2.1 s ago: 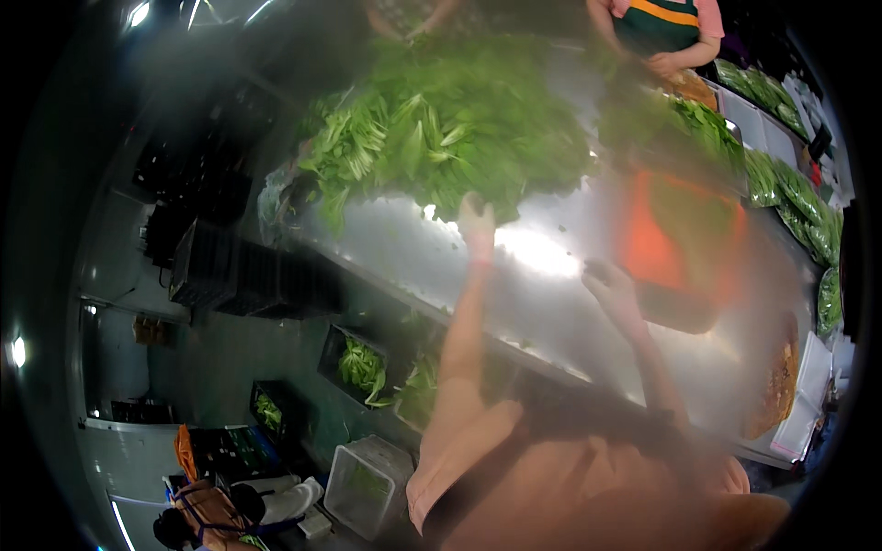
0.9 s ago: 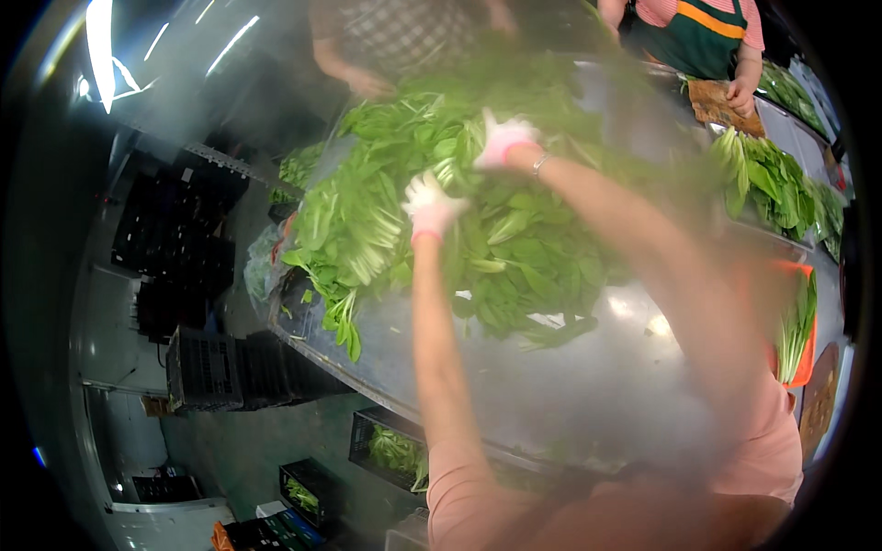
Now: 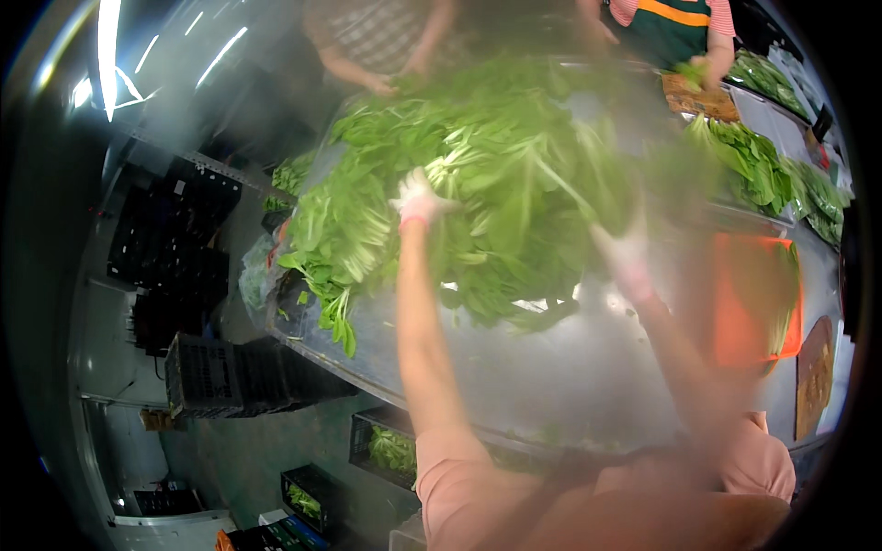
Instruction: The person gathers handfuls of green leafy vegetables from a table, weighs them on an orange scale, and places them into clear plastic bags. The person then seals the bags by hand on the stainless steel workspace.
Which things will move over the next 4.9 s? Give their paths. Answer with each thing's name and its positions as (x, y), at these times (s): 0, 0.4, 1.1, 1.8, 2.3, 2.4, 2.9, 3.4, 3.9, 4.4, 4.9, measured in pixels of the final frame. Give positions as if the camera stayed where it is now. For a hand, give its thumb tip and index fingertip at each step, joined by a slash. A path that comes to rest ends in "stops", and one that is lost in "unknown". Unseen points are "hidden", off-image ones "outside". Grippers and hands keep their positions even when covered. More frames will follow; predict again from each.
handful of leafy greens: (586, 172) (618, 295) (607, 323) (595, 298) hidden hidden hidden hidden hidden hidden hidden
handful of leafy greens: (455, 165) (454, 163) (456, 228) (622, 426) (681, 474) (681, 474) (681, 474) (681, 474) (681, 474) hidden hidden
bunch of bok choy: hidden hidden hidden hidden (598, 325) (592, 339) (597, 358) (633, 354) (633, 364) (558, 390) (521, 443)
left hand: (459, 207)/(416, 167) (453, 201)/(416, 166) (449, 235)/(426, 199) (564, 361)/(594, 328) (619, 367)/(619, 355) (613, 376)/(617, 364) (626, 400)/(623, 386) (635, 399)/(620, 391) (638, 412)/(639, 395) (602, 419)/(595, 403) (578, 425)/(575, 421)
right hand: (596, 224)/(632, 170) (626, 348)/(654, 307) (649, 329)/(651, 327) (611, 341)/(607, 338) (638, 380)/(632, 363) (645, 378)/(635, 367) (638, 397)/(628, 383) (638, 403)/(628, 387) (642, 409)/(630, 401) (662, 429)/(661, 421) (619, 332)/(619, 317)

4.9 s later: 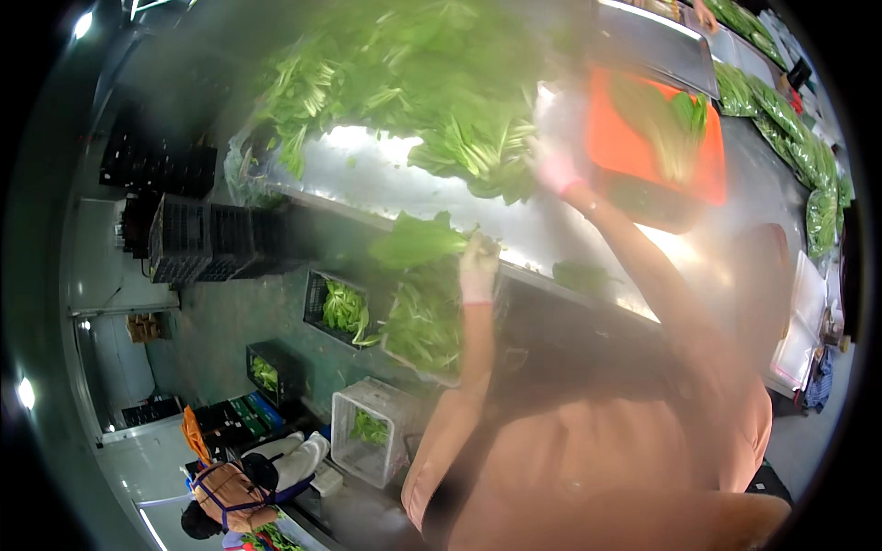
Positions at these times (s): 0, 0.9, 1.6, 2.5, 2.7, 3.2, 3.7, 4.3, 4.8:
bunch of bok choy: (425, 241) (427, 220) (429, 221) (450, 214) (470, 200) (468, 204) (467, 208) (431, 223) (439, 229)
left hand: (480, 234)/(478, 231) (475, 205)/(471, 202) (484, 209)/(481, 205) (505, 211)/(500, 204) (513, 205)/(522, 196) (515, 203)/(520, 191) (515, 207)/(518, 195) (482, 215)/(479, 203) (487, 215)/(485, 209)
right hand: (523, 155)/(526, 146) (490, 164)/(498, 142) (539, 172)/(535, 171) (546, 181)/(540, 189) (534, 208)/(528, 215) (536, 202)/(534, 214) (532, 205)/(529, 202) (551, 229)/(555, 225) (539, 180)/(533, 171)

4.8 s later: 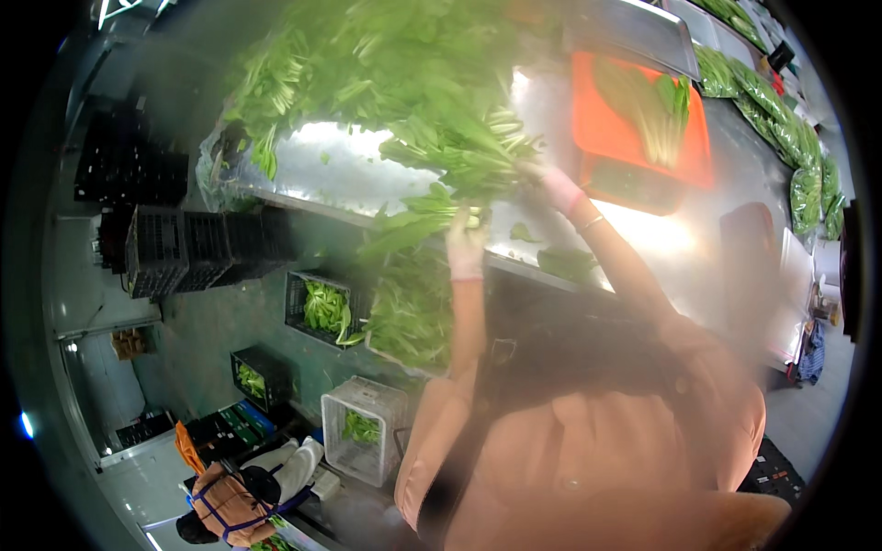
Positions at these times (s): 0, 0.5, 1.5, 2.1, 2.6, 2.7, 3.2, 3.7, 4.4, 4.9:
bunch of bok choy: (416, 223) (425, 210) (431, 202) (404, 230) (414, 223) (418, 219) (432, 207) (397, 234) (418, 215) (427, 212)
left hand: (465, 206)/(462, 200) (482, 202)/(471, 190) (476, 209)/(486, 195) (448, 218)/(441, 202) (466, 213)/(463, 207) (472, 212)/(467, 205) (482, 205)/(479, 193) (439, 224)/(436, 213) (472, 208)/(471, 203) (476, 208)/(476, 201)
right hand: (517, 167)/(510, 158) (499, 188)/(502, 184) (490, 204)/(490, 202) (515, 185)/(520, 182) (517, 159)/(514, 158) (520, 157)/(517, 155) (497, 211)/(497, 199) (505, 196)/(506, 183) (506, 193)/(509, 188) (499, 226)/(496, 218)

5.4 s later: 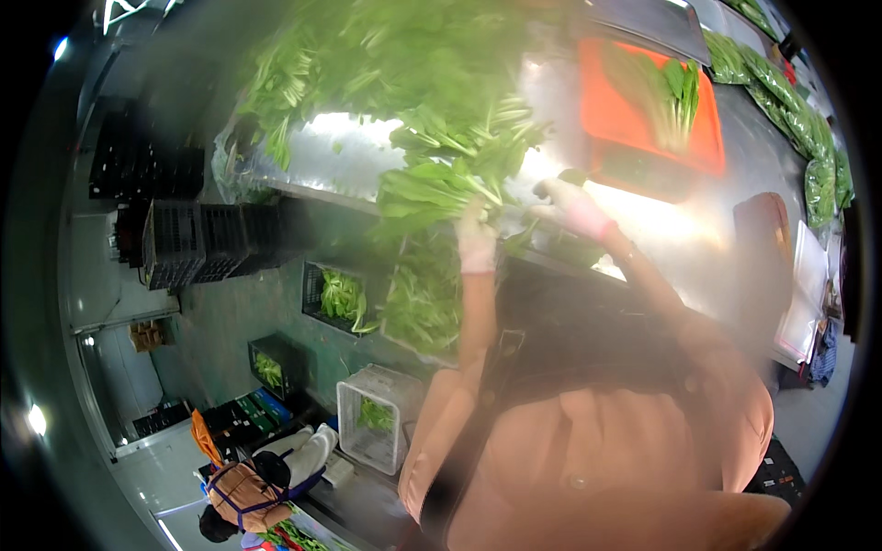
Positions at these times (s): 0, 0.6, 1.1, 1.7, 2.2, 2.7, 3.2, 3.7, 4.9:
bunch of bok choy: (434, 193) (449, 185) (461, 156) (552, 58) (616, 67) (626, 76) (627, 91) stops
bunch of bok choy: hidden hidden hidden hidden hidden hidden (469, 118) (461, 132) (460, 139)
left hand: (477, 194)/(478, 187) (497, 185)/(496, 180) (511, 172)/(510, 166) (599, 121)/(599, 118) (632, 129)/(634, 128) (514, 178)/(512, 172) (554, 229)/(549, 215) (485, 171)/(486, 160) (494, 158)/(493, 152)
right hand: (533, 211)/(547, 203) (523, 175)/(519, 178) (544, 187)/(548, 177) (614, 179)/(615, 177) (604, 100)/(613, 95) (618, 96)/(617, 89) (488, 143)/(501, 135) (491, 164)/(492, 160) (506, 165)/(510, 149)

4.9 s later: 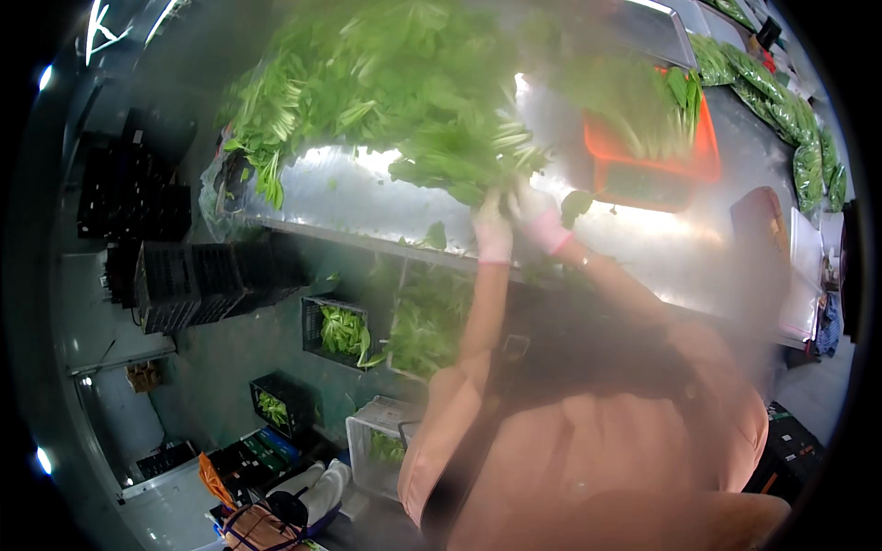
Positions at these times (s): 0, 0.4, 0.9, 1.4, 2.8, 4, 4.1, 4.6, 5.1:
bunch of bok choy: (462, 168) (440, 181) (445, 190) (370, 261) (403, 197) (401, 197) (399, 195) (402, 196) (408, 200)
left hand: (497, 185)/(495, 178) (472, 202)/(474, 185) (491, 208)/(492, 189) (397, 246)/(400, 232) (440, 208)/(448, 192) stops
right hand: (510, 192)/(513, 175) (556, 208)/(558, 208) (505, 209)/(500, 204) (543, 251)/(550, 244) (445, 209)/(448, 197) (451, 212)/(454, 199) (448, 207)/(449, 200) (453, 209)/(458, 200) (455, 200)/(460, 190)

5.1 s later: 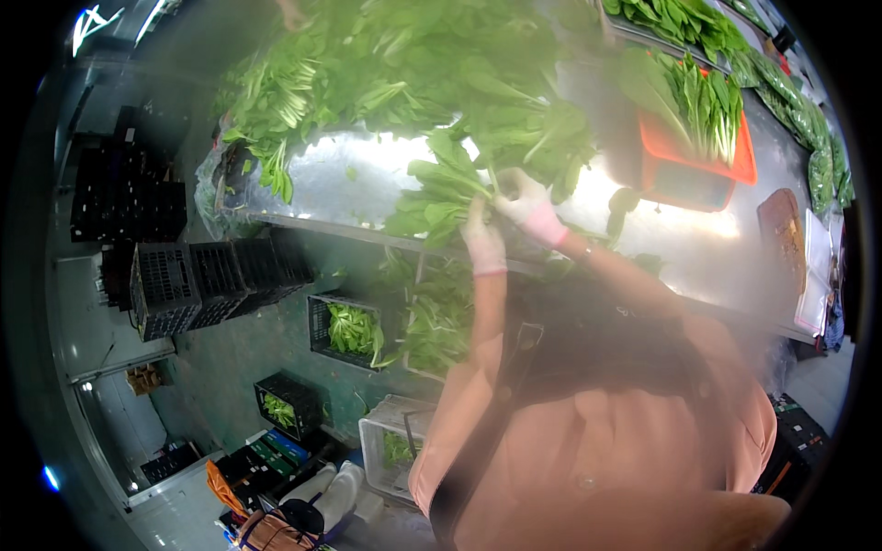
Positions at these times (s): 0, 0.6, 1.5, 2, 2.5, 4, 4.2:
bunch of bok choy: (441, 193) (428, 193) (427, 196) (439, 196) (438, 197) (404, 219) (419, 211)
left hand: (474, 197)/(481, 190) (476, 195)/(476, 185) (460, 208)/(459, 192) (486, 194)/(487, 187) (488, 197)/(488, 194) (434, 212)/(435, 200) (445, 211)/(448, 194)
right hand: (498, 194)/(501, 183) (502, 192)/(504, 187) (568, 146)/(574, 128) (546, 160)/(541, 147) (510, 197)/(506, 184) (532, 186)/(531, 178) (560, 138)/(560, 127)

